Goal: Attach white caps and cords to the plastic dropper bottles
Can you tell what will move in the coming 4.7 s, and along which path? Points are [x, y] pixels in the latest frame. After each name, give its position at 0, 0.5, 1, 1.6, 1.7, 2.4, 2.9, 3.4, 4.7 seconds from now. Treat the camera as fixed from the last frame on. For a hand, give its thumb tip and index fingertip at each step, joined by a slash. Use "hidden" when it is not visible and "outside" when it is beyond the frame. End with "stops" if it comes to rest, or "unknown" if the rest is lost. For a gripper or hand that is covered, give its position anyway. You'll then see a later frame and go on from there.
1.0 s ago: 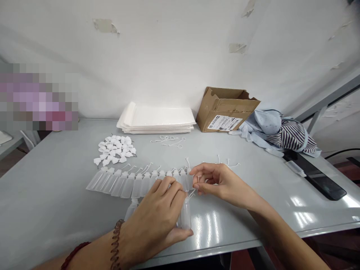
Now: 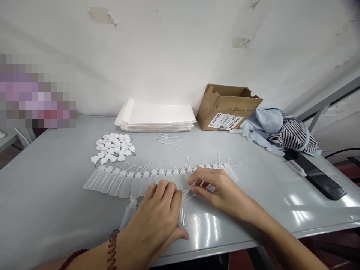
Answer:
translucent dropper bottle: [276, 151] [276, 151] [276, 151] [276, 151] [276, 151] [278, 153] [268, 143] [188, 172] [192, 196]
thin white cord loop: hidden hidden hidden hidden hidden [162, 152] [157, 151] [184, 187] [204, 173]
left hand: [184, 234]/[177, 203] [191, 248]/[180, 201] [155, 155]/[154, 150] [167, 135]/[164, 137] [167, 135]/[163, 138] [166, 142]/[166, 143] [150, 134]/[151, 133] [178, 175]/[172, 171] [189, 195]/[198, 178]
right hand: [194, 187]/[188, 190] [234, 143]/[230, 140] [273, 161]/[276, 158] [290, 167]/[289, 163] [289, 167]/[290, 164] [274, 155]/[271, 149] [260, 144]/[257, 138] [190, 174]/[182, 165] [198, 190]/[186, 175]

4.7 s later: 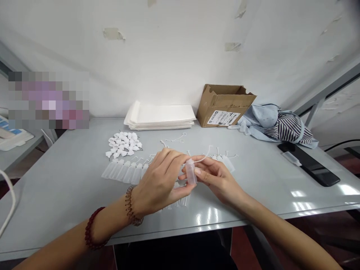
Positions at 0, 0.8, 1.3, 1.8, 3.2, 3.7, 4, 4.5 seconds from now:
translucent dropper bottle: [191, 173] [189, 197] [189, 196] stops
translucent dropper bottle: [292, 158] [292, 158] [292, 158] [292, 158] [208, 144] [198, 156] [190, 162] [188, 165]
thin white cord loop: [201, 158] [201, 188] [199, 185] stops
thin white cord loop: hidden [166, 147] [166, 147] [166, 147] [171, 146] [171, 136] [171, 144] [174, 151]
left hand: [190, 177]/[196, 162] [192, 213]/[193, 187] [193, 211]/[188, 189] [193, 201]/[188, 183] [166, 143]/[168, 146] [174, 144]/[174, 144] [176, 152]/[178, 152] [180, 157]/[181, 160]
right hand: [196, 171]/[187, 160] [209, 187]/[203, 187] [210, 186]/[203, 189] [245, 161]/[240, 160] [204, 145]/[207, 147] [194, 159]/[192, 152] [191, 168]/[186, 160] [188, 173]/[183, 163]

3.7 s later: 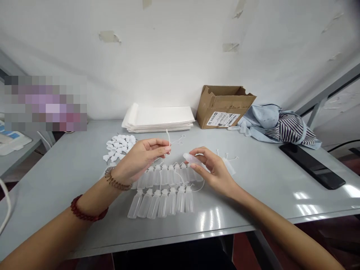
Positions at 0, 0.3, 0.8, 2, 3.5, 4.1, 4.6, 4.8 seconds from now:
translucent dropper bottle: [195, 161] [188, 168] [186, 172] [188, 173] [184, 174] [188, 174] [193, 190] [197, 198]
thin white cord loop: [169, 140] [168, 148] [171, 156] [179, 154] [193, 159] [199, 157] [206, 166] hidden
left hand: [172, 148]/[172, 147] [173, 156]/[176, 156] [178, 161]/[179, 165] [183, 172]/[184, 170] [184, 175]/[189, 168] [187, 180]/[193, 160] [196, 202]/[198, 177] [199, 211]/[200, 186]
right hand: [192, 163]/[190, 156] [189, 173]/[184, 165] [186, 178]/[181, 168] [190, 175]/[183, 168] [186, 180]/[177, 172] [188, 177]/[182, 170] [196, 177]/[198, 175] [201, 185]/[202, 184]

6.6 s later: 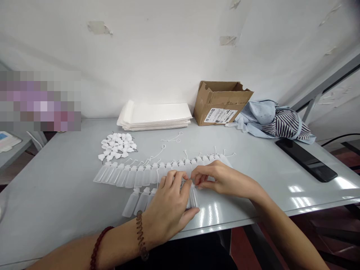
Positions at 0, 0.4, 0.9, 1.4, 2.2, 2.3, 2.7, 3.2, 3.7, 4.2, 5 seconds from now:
translucent dropper bottle: hidden hidden hidden hidden [245, 123] [241, 123] [243, 120] [183, 154] [183, 161] [185, 163] [182, 160]
thin white cord loop: hidden hidden hidden hidden [163, 143] [151, 150] [150, 152] [173, 169] [177, 176] [176, 176] [175, 170]
left hand: [197, 209]/[192, 187] [196, 207]/[192, 184] [197, 208]/[192, 184] [171, 156]/[172, 153] [167, 141]/[167, 143] [162, 135]/[162, 136] [159, 139]/[156, 132] [174, 159]/[177, 151] [180, 163]/[182, 158] [181, 165]/[183, 158] [175, 156]/[181, 152]
right hand: [201, 184]/[191, 184] [200, 183]/[188, 182] [201, 183]/[188, 182] [202, 157]/[202, 160] [243, 122]/[244, 121] [239, 123]/[242, 121] [238, 118]/[244, 117] [189, 160]/[183, 154] [186, 166]/[181, 160] [187, 166]/[182, 149] [185, 164]/[181, 156]

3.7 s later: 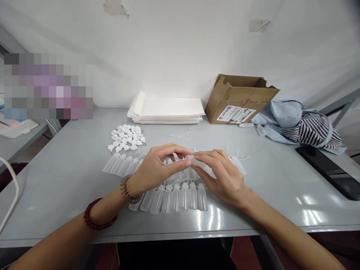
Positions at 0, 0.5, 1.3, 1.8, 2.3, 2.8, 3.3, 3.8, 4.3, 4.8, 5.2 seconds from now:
translucent dropper bottle: [195, 160] [197, 163] [194, 160] [197, 168] [198, 176] [210, 199] [208, 199] [208, 198] stops
thin white cord loop: [187, 175] [187, 175] [186, 169] [213, 150] [214, 157] [222, 185] [221, 186] [218, 184] [215, 181] stops
left hand: [191, 163]/[194, 157] [193, 164]/[195, 157] [188, 155]/[193, 151] [202, 185]/[201, 153] [201, 188]/[205, 164] [217, 220]/[216, 186] [216, 216]/[210, 188] [214, 212]/[207, 187] [216, 211]/[208, 186] [214, 210]/[202, 190] [214, 209]/[202, 190]
right hand: [197, 165]/[194, 159] [198, 166]/[197, 148] [197, 164]/[193, 155] [200, 164]/[194, 159] [219, 168]/[209, 154] [235, 190]/[232, 186] [235, 188]/[232, 192] [227, 183]/[225, 186] [217, 188]/[210, 187] [217, 188]/[211, 188] [217, 187]/[212, 190]

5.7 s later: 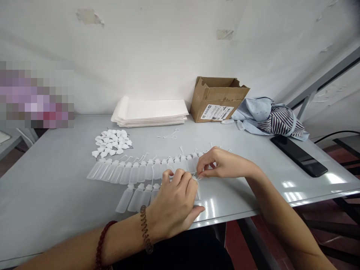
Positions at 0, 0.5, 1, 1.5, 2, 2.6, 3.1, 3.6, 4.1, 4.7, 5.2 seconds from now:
translucent dropper bottle: [227, 121] [227, 121] [229, 123] [227, 122] [227, 125] [182, 152] [182, 154] [183, 155] [182, 163] [192, 179] [203, 190]
thin white cord loop: [168, 135] [168, 135] [178, 131] [167, 134] [158, 151] [159, 162] [162, 168] [181, 159] [196, 151] [202, 169] [211, 178]
left hand: [203, 207]/[193, 193] [160, 148]/[156, 150] [178, 131]/[178, 133] [176, 122]/[175, 126] [165, 141]/[167, 144] [173, 148]/[173, 162] [174, 150]/[173, 150] [176, 152]/[172, 156] [188, 174]/[184, 150] [198, 191]/[194, 168] [209, 200]/[200, 184]
right hand: [201, 175]/[200, 179] [227, 125]/[226, 126] [233, 127]/[229, 121] [233, 128]/[226, 120] [231, 128]/[224, 123] [186, 157]/[175, 147] [184, 159]/[175, 150] [182, 161]/[178, 146] [185, 163]/[175, 156] [212, 172]/[206, 172] [222, 180]/[218, 182]

